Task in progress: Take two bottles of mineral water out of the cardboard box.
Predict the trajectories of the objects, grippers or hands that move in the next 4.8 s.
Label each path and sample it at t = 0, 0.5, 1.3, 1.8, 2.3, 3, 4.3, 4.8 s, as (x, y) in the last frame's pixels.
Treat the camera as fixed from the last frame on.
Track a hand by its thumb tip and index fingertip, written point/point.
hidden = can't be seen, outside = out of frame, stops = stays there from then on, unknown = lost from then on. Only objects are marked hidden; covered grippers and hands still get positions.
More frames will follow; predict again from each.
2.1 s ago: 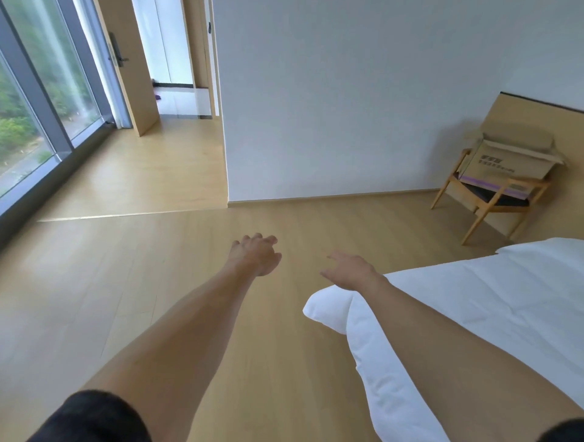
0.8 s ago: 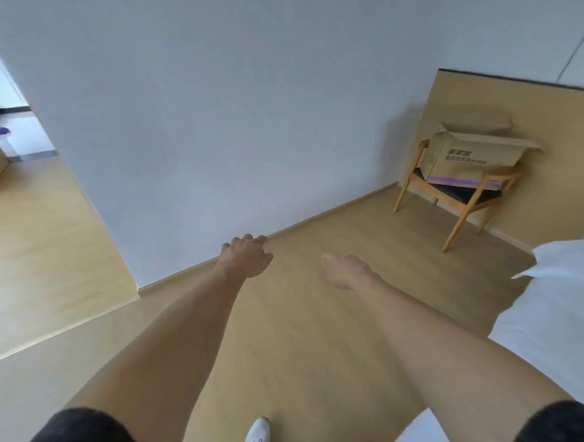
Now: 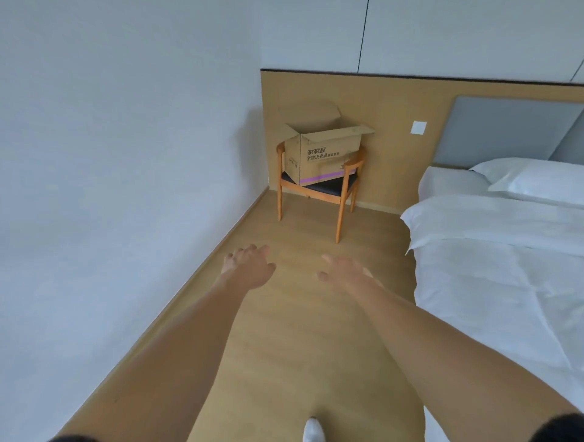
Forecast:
left hand: (272, 261)/(266, 251) (304, 180)/(303, 180) (330, 132)/(328, 132) (342, 120)/(341, 119) (334, 112)/(331, 111) (324, 115)/(321, 114) (303, 151)/(299, 153) (310, 149)/(308, 152)
right hand: (317, 272)/(325, 255) (339, 188)/(344, 184) (348, 135)/(355, 133) (357, 120)/(360, 120) (355, 110)/(356, 111) (329, 117)/(330, 118) (328, 129)/(332, 132) (335, 135)/(341, 134)

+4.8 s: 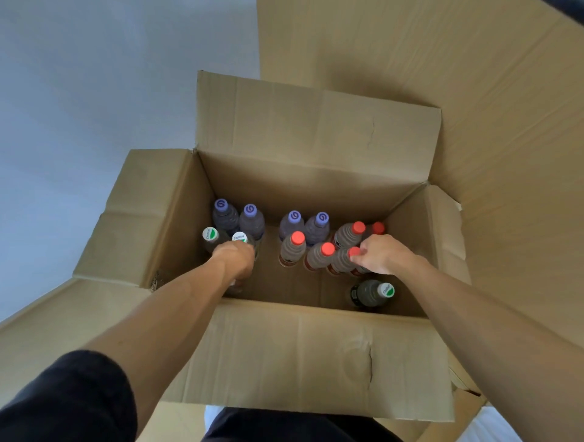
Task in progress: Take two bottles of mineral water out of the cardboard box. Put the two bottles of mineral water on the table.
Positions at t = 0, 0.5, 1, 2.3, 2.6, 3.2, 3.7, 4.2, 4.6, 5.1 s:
water bottle with red and white label: (235, 283) (284, 281) (288, 283) (297, 272) (310, 234) (288, 207) (272, 214) (266, 202) (191, 268) outside
water bottle with green label: (370, 293) (367, 293) (366, 293) (362, 277) (361, 242) (354, 228) (328, 229) (320, 211) (256, 249) outside
left hand: (234, 274)/(239, 263) (283, 283)/(289, 274) (288, 288)/(300, 270) (297, 282)/(298, 257) (320, 230)/(326, 212) (312, 144)/(313, 178) (294, 161)/(299, 184) (286, 144)/(267, 153) (181, 207)/(198, 216) outside
right hand: (350, 253)/(367, 264) (379, 284)/(376, 284) (379, 283)/(373, 281) (376, 276)/(368, 255) (382, 227)/(369, 206) (385, 147)/(353, 170) (337, 180)/(334, 177) (324, 133)/(291, 170) (221, 200)/(212, 218) outside

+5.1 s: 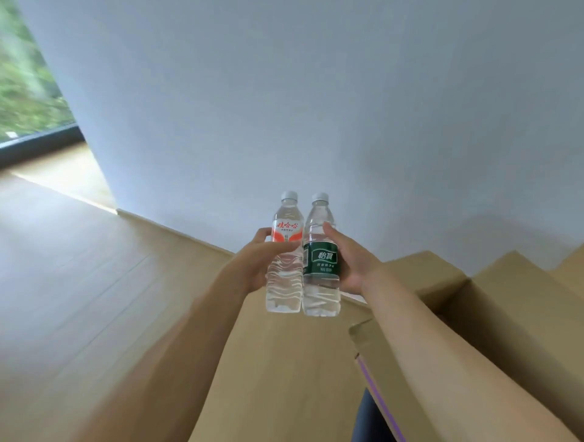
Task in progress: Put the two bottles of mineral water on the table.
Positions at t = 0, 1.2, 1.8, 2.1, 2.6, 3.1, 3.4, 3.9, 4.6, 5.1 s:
water bottle with red and white label: (286, 256) outside outside outside outside outside outside outside hidden hidden
water bottle with green label: (321, 259) outside outside outside outside outside outside outside hidden hidden
left hand: (300, 250)/(288, 235) outside outside outside outside outside outside outside unknown
right hand: (316, 226)/(299, 245) outside outside outside outside outside outside outside unknown

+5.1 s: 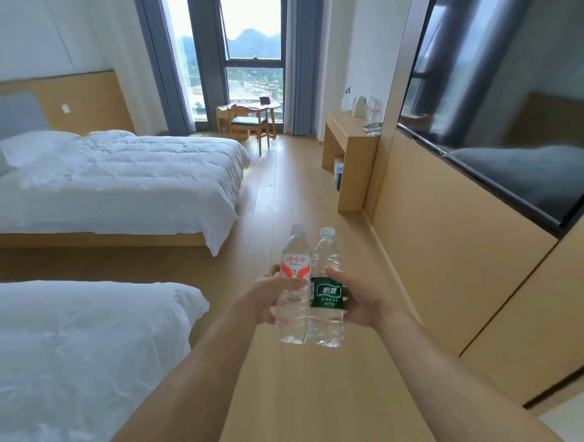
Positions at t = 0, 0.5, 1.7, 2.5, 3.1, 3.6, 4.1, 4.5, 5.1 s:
water bottle with red and white label: (294, 287) (291, 208) (295, 140) (295, 124) (296, 116) (299, 108) (310, 101) (324, 102) (348, 103)
water bottle with green label: (327, 291) (318, 212) (313, 145) (307, 124) (306, 116) (306, 108) (317, 104) (331, 105) (353, 106)
left hand: (306, 288)/(297, 273) (298, 206)/(294, 201) (300, 137)/(295, 137) (298, 121)/(297, 123) (300, 113)/(299, 115) (302, 105)/(300, 107) (311, 101)/(312, 100) (326, 101)/(327, 101) (352, 98)/(352, 103)
right hand: (321, 274)/(318, 282) (317, 198)/(314, 211) (310, 135)/(308, 145) (305, 117)/(303, 124) (305, 110)/(301, 115) (305, 104)/(302, 107) (316, 99)/(314, 103) (330, 100)/(330, 105) (353, 101)/(353, 106)

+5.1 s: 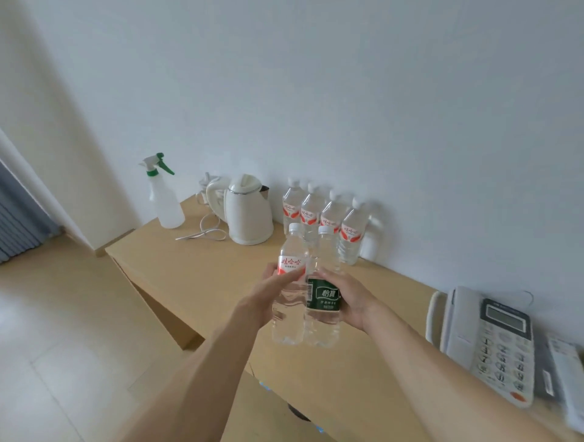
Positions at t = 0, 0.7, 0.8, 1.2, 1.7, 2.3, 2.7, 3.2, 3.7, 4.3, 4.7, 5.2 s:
water bottle with red and white label: (290, 287) (372, 270) (374, 272) (370, 270) (369, 268) (374, 246) stops
water bottle with green label: (324, 291) (400, 283) (402, 285) (399, 282) (396, 279) (397, 278) (397, 279) (401, 268) (398, 250) stops
left hand: (311, 268)/(296, 267) (376, 278)/(373, 252) (377, 281)/(374, 255) (373, 279)/(372, 253) (382, 250)/(386, 230) (385, 224)/(386, 212) (383, 219)/(384, 208) (373, 213)/(384, 205) (364, 213)/(385, 207) (364, 215)/(385, 208) (363, 211)/(386, 208) (372, 210)/(380, 209)
right hand: (313, 270)/(306, 278) (388, 287)/(404, 270) (391, 291)/(406, 273) (388, 290)/(405, 272) (393, 268)/(413, 259) (395, 269)/(414, 265) (394, 268)/(414, 262) (402, 260)/(418, 252) (399, 240)/(414, 232) (399, 240)/(417, 233) (400, 239)/(417, 232) (412, 233)/(432, 228)

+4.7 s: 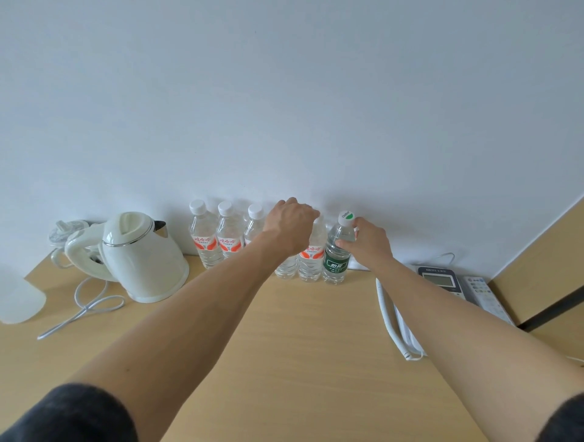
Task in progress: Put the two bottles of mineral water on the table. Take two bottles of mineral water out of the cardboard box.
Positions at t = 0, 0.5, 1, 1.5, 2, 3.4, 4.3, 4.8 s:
left hand: (294, 225)/(315, 212) (305, 222)/(311, 216) (349, 222)/(342, 207) (515, 287)/(488, 267) outside unknown
right hand: (337, 241)/(350, 227) (350, 234)/(365, 222) (394, 239)/(411, 227) (573, 328)/outside outside unknown

